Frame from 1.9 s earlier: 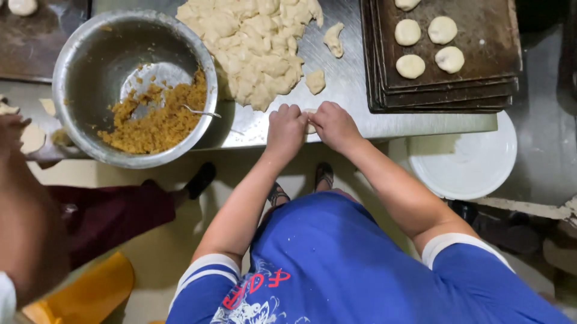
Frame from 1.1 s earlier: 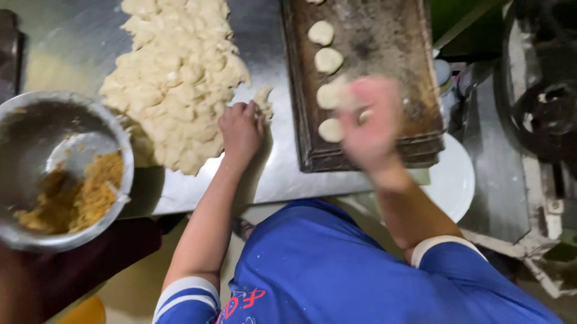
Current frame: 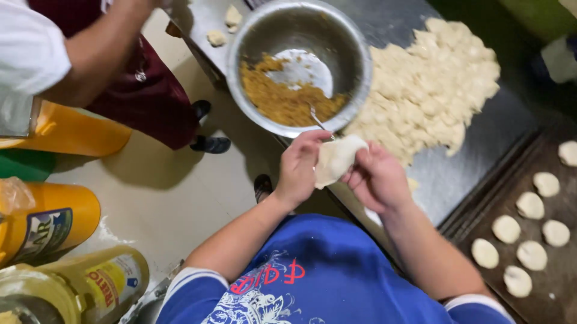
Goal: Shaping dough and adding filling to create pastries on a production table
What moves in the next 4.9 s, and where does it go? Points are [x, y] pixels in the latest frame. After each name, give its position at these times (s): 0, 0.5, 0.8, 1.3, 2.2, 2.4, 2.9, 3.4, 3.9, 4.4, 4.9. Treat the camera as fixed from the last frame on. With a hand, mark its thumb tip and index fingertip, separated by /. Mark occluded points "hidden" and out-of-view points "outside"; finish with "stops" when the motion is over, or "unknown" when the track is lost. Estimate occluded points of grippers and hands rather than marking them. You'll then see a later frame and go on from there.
round filled dough pastry: [337, 159] [277, 59] [296, 59] [358, 87] [383, 188] [361, 196] [362, 204] [364, 193] [432, 191] [564, 192] [564, 192]
left hand: [313, 144]/[327, 137] [246, 107]/[223, 83] [239, 105]/[212, 75] [338, 66]/[345, 63] [384, 196]/[389, 192] [367, 196]/[367, 194] [358, 197]/[357, 195] [341, 194]/[351, 186] [324, 194]/[328, 166] [356, 202]/[357, 172] [455, 168]/[463, 143]
right hand: [356, 147]/[353, 149] [257, 65]/[271, 55] [282, 59]/[291, 50] [355, 75]/[359, 66] [391, 197]/[395, 185] [369, 198]/[370, 193] [362, 198]/[363, 203] [367, 194]/[372, 186] [454, 206]/[464, 192] outside outside

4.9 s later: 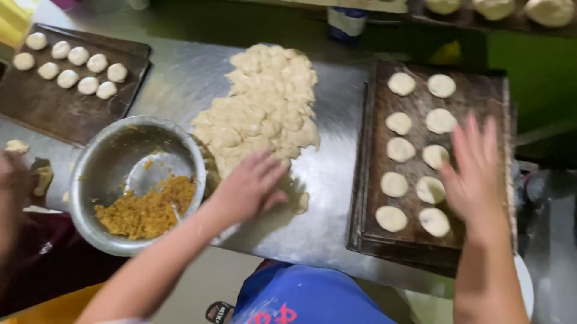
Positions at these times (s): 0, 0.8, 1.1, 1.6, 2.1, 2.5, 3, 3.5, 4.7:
round filled dough pastry: hidden [248, 46] outside [264, 232] [178, 286] [133, 251] [127, 166] [122, 193] [275, 234]
left hand: [287, 194]/[282, 168] [244, 54]/[248, 50] outside [259, 247]/[263, 231] [143, 293]/[152, 279] [110, 270]/[124, 255] [82, 272]/[76, 259] [94, 246]/[70, 229] [275, 247]/[276, 220]
right hand: [438, 166]/[454, 127] [506, 193]/[517, 187] [364, 248]/[371, 235] [273, 248]/[267, 204] [191, 288]/[184, 270] [129, 236]/[135, 239] [128, 172]/[136, 169] [125, 201]/[122, 192] [282, 237]/[281, 230]

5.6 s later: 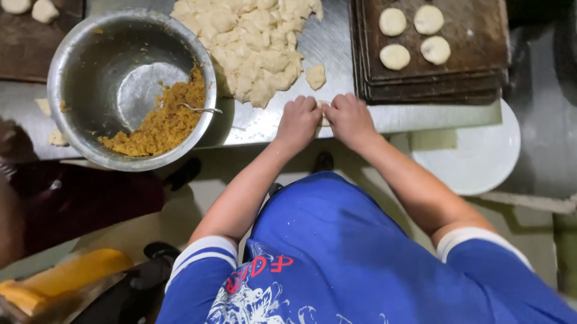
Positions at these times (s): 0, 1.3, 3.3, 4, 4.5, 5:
round filled dough pastry: [324, 113] [471, 36] [467, 40] stops
round filled dough pastry: hidden hidden hidden [213, 139] [111, 83] [109, 91]
left hand: [323, 114]/[317, 115] [367, 96]/[359, 76] outside [215, 126]/[220, 134] [153, 179]/[142, 171] [99, 174]/[90, 164]
right hand: [326, 113]/[326, 109] [455, 64]/[480, 28] [408, 6]/outside [238, 144]/[230, 139] [148, 85]/[135, 79] [138, 96]/[131, 87]

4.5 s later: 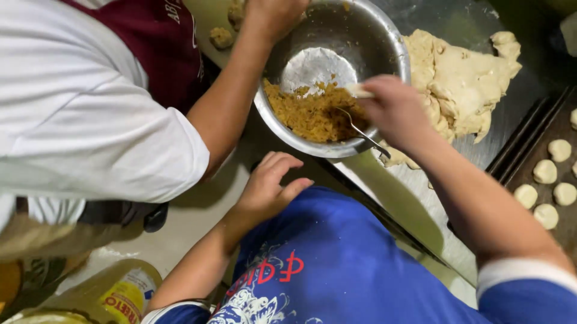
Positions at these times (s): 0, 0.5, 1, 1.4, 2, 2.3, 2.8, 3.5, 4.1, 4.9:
round filled dough pastry: [359, 91] [332, 82] [407, 103] [450, 171] [410, 203] [408, 202] [403, 198] outside [561, 234] [561, 234]
left hand: [310, 181]/[303, 164] [292, 151]/[290, 134] [402, 110]/[409, 100] [461, 177]/[472, 158] [414, 209]/[417, 204] [400, 206]/[409, 193] [404, 198]/[404, 188] [464, 231]/[469, 217] [478, 190]/[484, 172] outside
right hand: [364, 106]/[362, 94] [332, 93]/[331, 81] [407, 111]/[417, 98] [447, 204]/[473, 164] [419, 207]/[421, 207] [417, 218]/[429, 207] [418, 202]/[418, 188] [559, 249]/outside [563, 247]/[573, 225] [477, 195]/[485, 179]

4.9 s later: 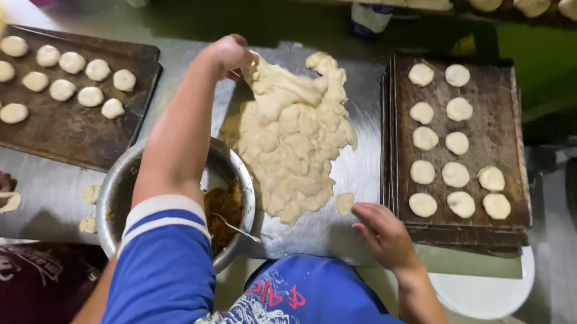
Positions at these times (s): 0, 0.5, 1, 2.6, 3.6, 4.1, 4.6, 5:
round filled dough pastry: hidden hidden [310, 54] [317, 273] [207, 254] [155, 234] [136, 247] [156, 221]
left hand: [261, 59]/[252, 48] [309, 75]/[301, 62] [312, 47]/[306, 42] [323, 271]/[305, 261] [180, 321]/[154, 305] [155, 271]/[133, 259] [144, 280]/[102, 276] [135, 229]/[145, 208]
right hand: [356, 230]/[354, 211] [352, 238]/[351, 219] [376, 250]/[378, 233] [382, 228]/[375, 207] [203, 252]/[206, 244] [142, 233]/[146, 233] [137, 260]/[138, 246] [157, 227]/[155, 212]

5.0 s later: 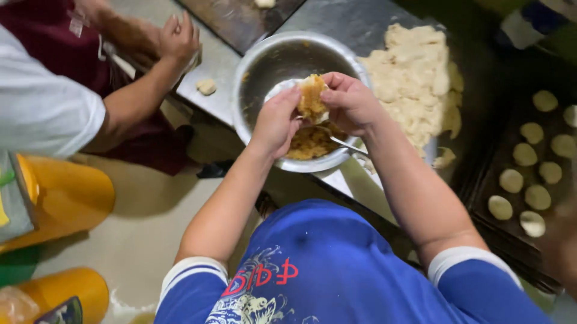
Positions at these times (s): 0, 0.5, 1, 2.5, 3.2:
round filled dough pastry: [312, 97] [403, 153] [420, 211] [456, 224] outside
left hand: [304, 91]/[306, 83] [394, 150]/[398, 137] [414, 213]/[417, 207] [428, 188]/[430, 179] [424, 198]/[420, 187]
right hand: [319, 100]/[317, 89] [406, 174]/[420, 142] [427, 215]/[429, 207] [467, 229]/[482, 219] [486, 175]/[484, 171]

